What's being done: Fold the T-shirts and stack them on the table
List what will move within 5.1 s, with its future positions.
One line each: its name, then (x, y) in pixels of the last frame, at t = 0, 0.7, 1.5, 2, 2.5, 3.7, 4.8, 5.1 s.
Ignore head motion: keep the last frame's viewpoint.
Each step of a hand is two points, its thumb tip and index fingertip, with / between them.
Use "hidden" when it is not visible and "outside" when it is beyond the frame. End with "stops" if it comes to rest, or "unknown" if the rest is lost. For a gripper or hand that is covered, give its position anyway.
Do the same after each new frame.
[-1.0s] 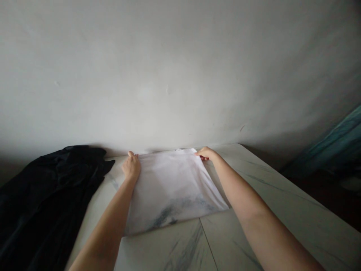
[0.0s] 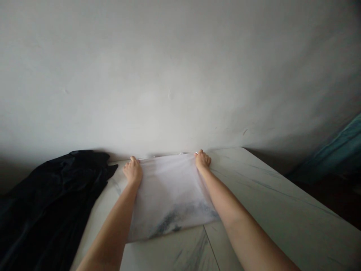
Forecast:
white T-shirt with gray print: (170, 194) (171, 191) (171, 191) (171, 191) (172, 189) (200, 231) (241, 175) (247, 174)
left hand: (138, 161)/(135, 161) (148, 170)/(145, 161) (143, 214)/(138, 197) (138, 218)/(140, 203) (140, 175)/(135, 178) (153, 183)/(146, 185) (210, 165)/(201, 158) (223, 188)/(217, 176)
right hand: (197, 153)/(199, 154) (191, 164)/(192, 156) (200, 188)/(206, 176) (204, 200)/(204, 186) unknown

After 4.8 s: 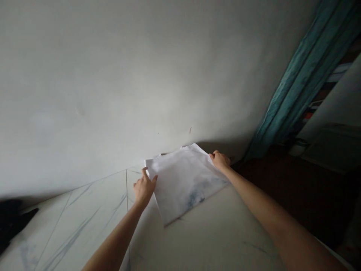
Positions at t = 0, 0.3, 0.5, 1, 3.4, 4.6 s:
white T-shirt with gray print: (183, 179) (184, 177) (184, 176) (187, 176) (198, 173) (198, 173)
left hand: (155, 177)/(147, 171) (164, 201)/(161, 188) (166, 199)/(165, 192) (168, 203)/(165, 192) outside outside
right hand: (210, 155)/(213, 156) (222, 167)/(223, 167) (224, 166)/(224, 167) (226, 165)/(226, 166) (162, 214)/(160, 193) unknown

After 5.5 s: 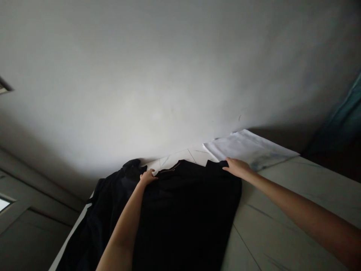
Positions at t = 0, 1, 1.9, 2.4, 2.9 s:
black crew-neck T-shirt: (183, 218) (186, 253) (166, 222) (177, 198) (182, 192)
left hand: (157, 179)/(155, 172) (163, 221)/(163, 224) (103, 145)/(104, 147) (137, 165)/(135, 164) (149, 163)/(150, 162)
right hand: (219, 167)/(220, 162) (214, 187)/(218, 192) (231, 123)/(225, 124) (204, 138)/(205, 142) (206, 147)/(204, 146)

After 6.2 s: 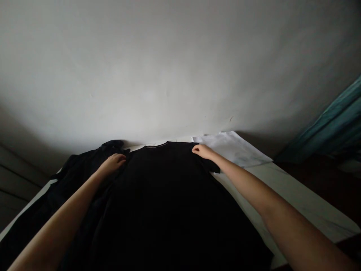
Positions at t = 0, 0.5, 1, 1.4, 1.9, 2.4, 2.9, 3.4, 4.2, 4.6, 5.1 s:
black crew-neck T-shirt: (172, 207) (165, 192) (167, 191) (165, 191) (163, 188) (166, 186) (167, 188) (167, 198) stops
left hand: (127, 161)/(128, 161) (135, 155)/(133, 153) (134, 151)/(134, 150) (126, 153)/(124, 155) (126, 153)/(125, 154) (144, 145)/(141, 147) (140, 145)/(140, 143) (148, 166)/(147, 157) (138, 181)/(134, 172) (152, 191)/(150, 179) (170, 229)/(174, 208)
right hand: (193, 151)/(191, 152) (182, 144)/(183, 144) (184, 141)/(187, 142) (199, 150)/(205, 150) (211, 144)/(214, 145) (178, 141)/(178, 139) (177, 141)/(177, 138) (175, 156)/(178, 149) (185, 168)/(192, 161) (180, 179)/(181, 169) (171, 222)/(166, 201)

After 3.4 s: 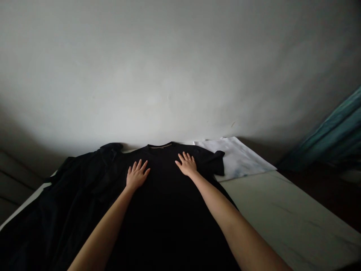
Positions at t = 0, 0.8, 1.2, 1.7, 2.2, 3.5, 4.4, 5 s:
left hand: (148, 171)/(146, 162) (137, 188)/(133, 178) (152, 199)/(149, 186) (170, 243)/(174, 219) (153, 206)/(158, 192) (159, 164)/(160, 156) (91, 174)/(96, 170) (131, 172)/(131, 172)
right hand: (175, 162)/(179, 155) (186, 175)/(193, 167) (181, 187)/(182, 176) (171, 235)/(166, 211) (164, 220)/(160, 197) (157, 162)/(155, 155) (176, 154)/(177, 149) (132, 164)/(132, 169)

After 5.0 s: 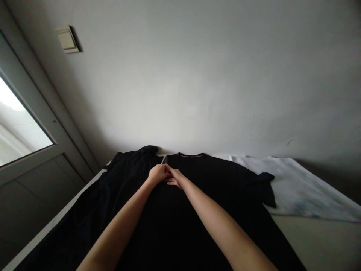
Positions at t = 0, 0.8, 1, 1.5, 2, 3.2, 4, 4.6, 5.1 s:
pile of dark shirts: (90, 211) (96, 201) (91, 202) (98, 189) stops
left hand: (166, 173)/(165, 174) (146, 169)/(148, 163) (142, 167)/(144, 161) (163, 178)/(164, 171) unknown
right hand: (167, 167)/(165, 171) (175, 171)/(174, 170) (174, 171)/(174, 170) (176, 169)/(174, 170) (174, 167)/(169, 170) (207, 163)/(210, 157) (197, 188)/(200, 178) (243, 215)/(249, 203) (199, 264)/(196, 228)

